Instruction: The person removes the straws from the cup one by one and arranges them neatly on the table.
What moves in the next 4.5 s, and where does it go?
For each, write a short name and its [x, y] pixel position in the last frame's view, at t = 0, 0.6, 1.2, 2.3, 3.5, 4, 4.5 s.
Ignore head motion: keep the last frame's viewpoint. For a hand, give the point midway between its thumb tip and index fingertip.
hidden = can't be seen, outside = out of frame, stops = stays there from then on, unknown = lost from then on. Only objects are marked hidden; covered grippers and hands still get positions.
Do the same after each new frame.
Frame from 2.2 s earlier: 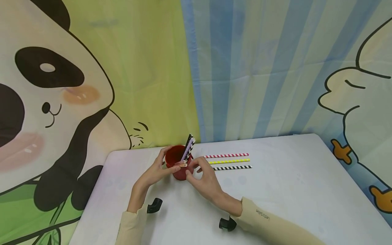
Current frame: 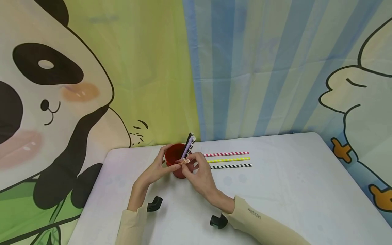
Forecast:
orange and white striped straw: [183, 161] [187, 160] [198, 155] [222, 156] [230, 175] stops
right hand: [182, 165] [188, 162] [204, 155] [216, 154] [215, 175] stops

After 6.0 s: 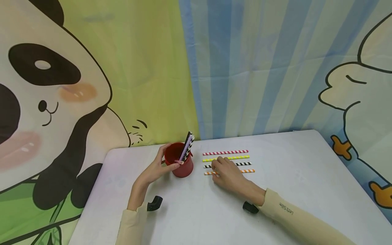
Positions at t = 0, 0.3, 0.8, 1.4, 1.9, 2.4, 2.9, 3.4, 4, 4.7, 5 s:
pink and white striped straw: [179, 162] [179, 162] [179, 162] [179, 162] [180, 162] [180, 162] [188, 159] [194, 157] [211, 152] [226, 162] [235, 174]
right hand: [213, 173] [206, 171] [194, 168] [182, 165] [180, 165] [180, 164] [190, 158] [201, 157] [221, 153] [218, 162] [215, 175]

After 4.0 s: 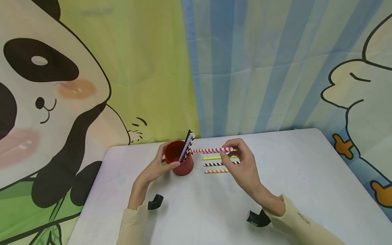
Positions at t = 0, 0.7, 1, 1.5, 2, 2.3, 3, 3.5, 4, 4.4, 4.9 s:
pink and white striped straw: [211, 150] [227, 160] [236, 173] [233, 181] [232, 179] stops
right hand: [221, 152] [219, 161] [215, 174] [215, 182] [215, 180] [214, 179] [214, 177] [214, 177] [210, 176] [205, 169] [195, 156]

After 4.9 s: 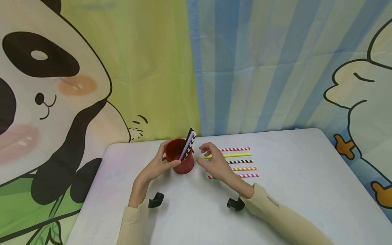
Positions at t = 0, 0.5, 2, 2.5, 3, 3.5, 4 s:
right hand: [196, 154] [188, 145] [185, 142] [183, 140] stops

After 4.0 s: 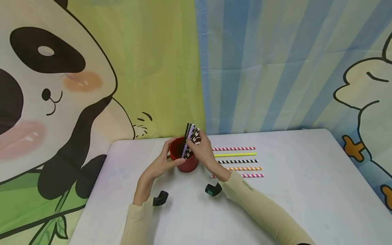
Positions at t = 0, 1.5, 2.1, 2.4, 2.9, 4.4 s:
lavender straw: [189, 140] [193, 133] [196, 128] [200, 124] [207, 121] [221, 141]
right hand: [187, 137] [192, 131] [197, 125] [200, 121] [208, 118] [216, 143]

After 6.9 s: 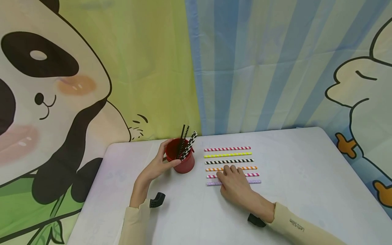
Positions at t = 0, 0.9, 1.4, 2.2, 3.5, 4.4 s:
right hand: [223, 182] [222, 183] [220, 180] [200, 160] [190, 147] [189, 146]

